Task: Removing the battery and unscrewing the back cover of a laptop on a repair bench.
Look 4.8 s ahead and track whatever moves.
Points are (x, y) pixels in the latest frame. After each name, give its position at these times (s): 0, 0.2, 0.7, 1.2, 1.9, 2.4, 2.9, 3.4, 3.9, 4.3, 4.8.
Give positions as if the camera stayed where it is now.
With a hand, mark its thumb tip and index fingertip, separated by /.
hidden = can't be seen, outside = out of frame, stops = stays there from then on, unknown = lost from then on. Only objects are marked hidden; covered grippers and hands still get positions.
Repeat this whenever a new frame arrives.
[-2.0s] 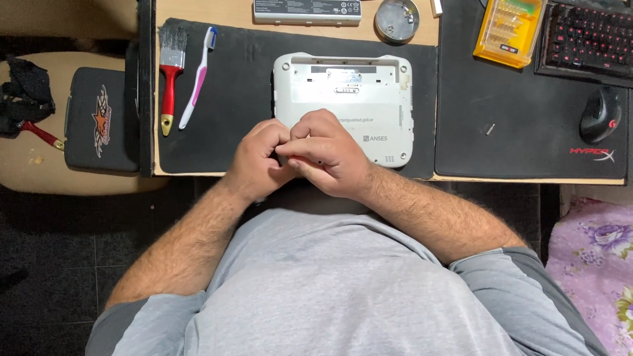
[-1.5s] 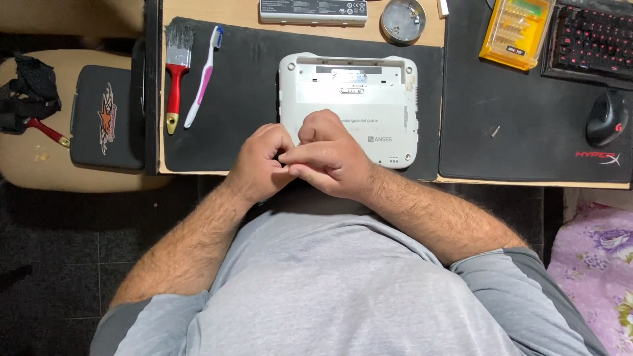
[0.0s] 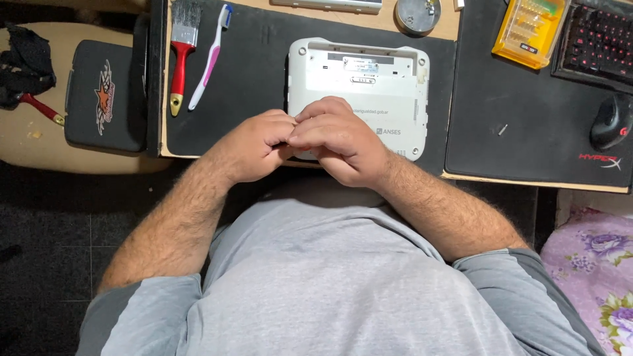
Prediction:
orange-handled screwdriver: hidden (307, 151) hidden hidden (305, 146) (320, 138) (342, 131) (391, 85) (429, 48) (454, 25) (499, 18)
left hand: (302, 149)/(294, 155) (306, 154)/(297, 150) (311, 150)/(298, 150) (307, 150)/(300, 153) (309, 150)/(301, 146) (287, 150)/(295, 133) (314, 140)/(319, 142) (360, 145)/(364, 154) (359, 135)/(365, 148) (319, 103)/(316, 80) (322, 98)/(320, 67)
right hand: (312, 141)/(288, 144) (299, 158)/(291, 144) (306, 148)/(285, 145) (315, 142)/(286, 146) (299, 152)/(287, 140) (321, 142)/(314, 122) (349, 139)/(348, 116) (364, 151)/(358, 143) (356, 147)/(358, 140) (440, 19)/(445, 21) (499, 7)/outside

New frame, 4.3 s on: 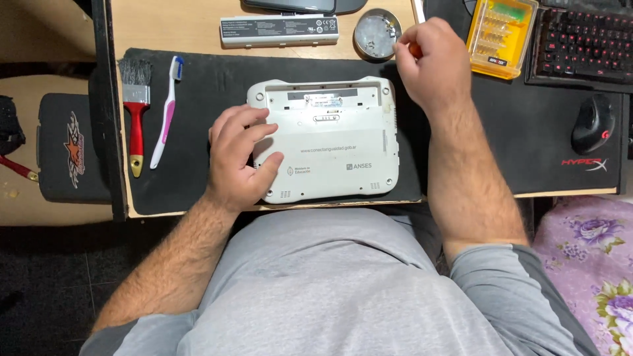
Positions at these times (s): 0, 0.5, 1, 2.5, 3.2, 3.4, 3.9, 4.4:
orange-handled screwdriver: (414, 49) (455, 50) (391, 94) (395, 99) (389, 107) (393, 102) (315, 96) (314, 101)
left hand: (279, 153)/(273, 130) (284, 144)/(276, 116) (300, 79)/(306, 68) (292, 80)/(297, 76) (292, 80)/(297, 78) (291, 78)/(297, 78) (282, 64)/(295, 70) (286, 68)/(298, 72)
right hand: (400, 45)/(405, 46) (454, 38)/(458, 29) (376, 99)/(380, 91) (374, 100)/(378, 101) (366, 108)/(373, 109) (371, 103)/(375, 104) (298, 105)/(301, 100) (295, 109)/(299, 106)

